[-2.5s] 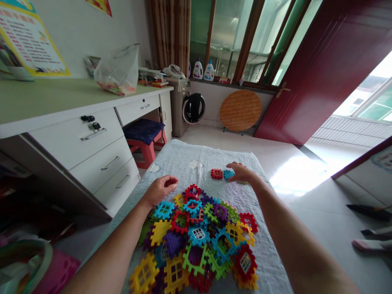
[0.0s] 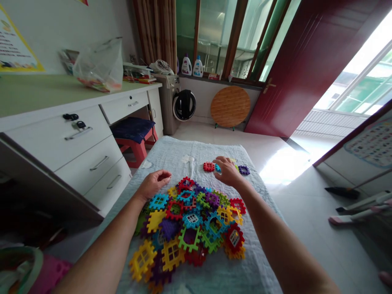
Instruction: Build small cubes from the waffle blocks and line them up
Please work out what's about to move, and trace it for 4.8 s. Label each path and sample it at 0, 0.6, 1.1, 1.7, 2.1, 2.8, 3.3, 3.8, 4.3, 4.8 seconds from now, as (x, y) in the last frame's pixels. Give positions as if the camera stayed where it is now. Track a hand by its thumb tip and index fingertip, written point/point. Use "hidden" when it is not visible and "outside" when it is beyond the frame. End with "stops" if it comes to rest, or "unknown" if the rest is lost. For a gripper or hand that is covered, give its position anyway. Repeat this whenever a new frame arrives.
green window waffle block: (222, 199) (222, 199) (223, 197) (227, 196) (228, 197) (226, 204) (231, 189) (233, 185) (229, 189) (230, 187)
right hand: (216, 173)/(213, 163) (235, 199)/(232, 198) (224, 200)/(223, 195) (231, 197)/(229, 195) (230, 208)/(224, 201) (232, 202)/(232, 200) (235, 187)/(236, 184) (238, 180)/(238, 180) (231, 195)/(230, 188) (230, 192)/(230, 180)

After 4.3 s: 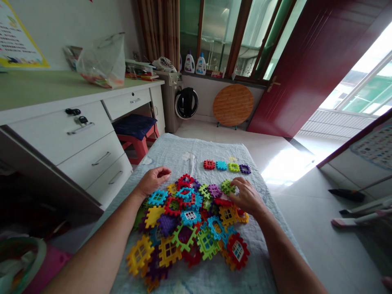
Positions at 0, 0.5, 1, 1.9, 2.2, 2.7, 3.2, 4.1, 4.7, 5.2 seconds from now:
green window waffle block: (228, 187) (230, 186) (229, 189) (198, 160) stops
right hand: (231, 194)/(230, 186) (230, 190)/(230, 178) (226, 193)/(229, 185) (198, 167)/(197, 154) (197, 169)/(195, 155) (201, 152)/(204, 142) (198, 168)/(195, 155) (212, 167)/(211, 156) (197, 168)/(193, 153) (224, 171)/(225, 160)

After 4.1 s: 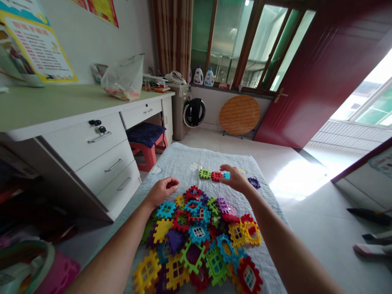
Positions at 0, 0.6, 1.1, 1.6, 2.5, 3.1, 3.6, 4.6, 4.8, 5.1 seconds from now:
blue window waffle block: (166, 210) (166, 210) (166, 210) (166, 210) (170, 205) (174, 202) (183, 200) (193, 204) (193, 205) (216, 184)
left hand: (179, 187)/(179, 184) (176, 184)/(177, 181) (177, 187)/(178, 183) (173, 201)/(177, 194) (170, 207)/(174, 201) (177, 196)/(176, 195) (182, 191)/(183, 189) (172, 183)/(173, 181) stops
right hand: (220, 180)/(219, 169) (205, 179)/(201, 164) (233, 186)/(234, 173) unknown

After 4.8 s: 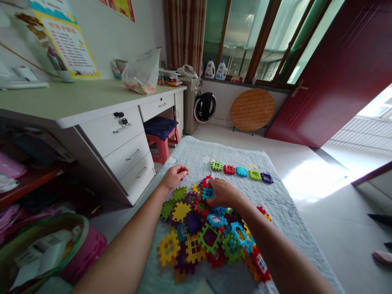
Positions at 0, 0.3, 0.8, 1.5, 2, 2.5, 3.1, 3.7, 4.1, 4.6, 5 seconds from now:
blue window waffle block: (208, 194) (230, 176) (244, 186) (241, 169) stops
solid green waffle block: (179, 194) (179, 194) (179, 194) (179, 194) (179, 194) (179, 194) (179, 194) (182, 175) (184, 185) stops
green waffle block: (167, 209) (167, 209) (167, 209) (167, 209) (167, 209) (167, 209) (167, 209) (167, 209) (167, 209) (166, 206) (171, 180)
left hand: (188, 173)/(188, 171) (189, 173)/(189, 171) (189, 174)/(190, 172) (189, 173)/(189, 173) (189, 173)/(190, 173) (190, 173)/(190, 173) (186, 187)/(188, 183) (183, 177)/(182, 175) (180, 186)/(183, 179) (164, 213)/(172, 202) (165, 185)/(173, 182)
right hand: (208, 201)/(209, 191) (229, 184)/(226, 177) (242, 193)/(241, 182) (242, 174)/(239, 165) (242, 175)/(239, 166) (241, 175)/(241, 163) (257, 195)/(254, 191) stops

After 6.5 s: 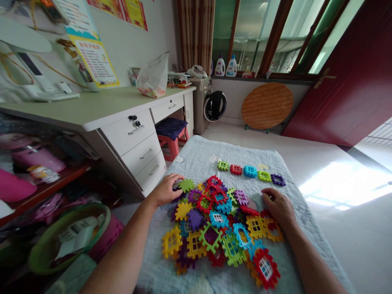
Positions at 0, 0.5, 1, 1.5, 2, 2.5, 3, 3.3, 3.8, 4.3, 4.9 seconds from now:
solid green waffle block: (187, 185) (190, 182) (190, 181) (189, 185) (188, 186) (188, 186) (188, 188) (187, 188) (185, 191) (186, 188) (202, 175)
left hand: (181, 191)/(186, 180) (190, 187)/(190, 177) (191, 186)/(191, 177) (189, 191)/(192, 178) (189, 191)/(189, 181) (189, 192)/(191, 181) (188, 194)/(190, 182) (188, 194)/(190, 182) (187, 199)/(191, 185) (188, 196)/(191, 184) (205, 184)/(206, 171)

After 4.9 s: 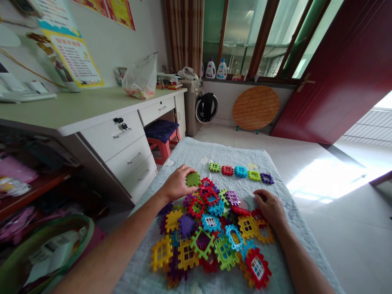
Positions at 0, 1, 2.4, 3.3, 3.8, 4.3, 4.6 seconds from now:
solid green waffle block: (193, 179) (217, 166) stops
red open-frame waffle block: (211, 198) (211, 198) (211, 198) (211, 198) (212, 197) (208, 190) (206, 190)
left hand: (197, 187)/(197, 174) (214, 174)/(218, 165) (205, 188)/(206, 187) (186, 177)/(187, 178) stops
right hand: (257, 196)/(254, 195) (257, 196)/(254, 194) (257, 196)/(253, 195) (218, 212)/(214, 191) (208, 208)/(210, 193) (201, 199)/(204, 192) (203, 200)/(206, 191)

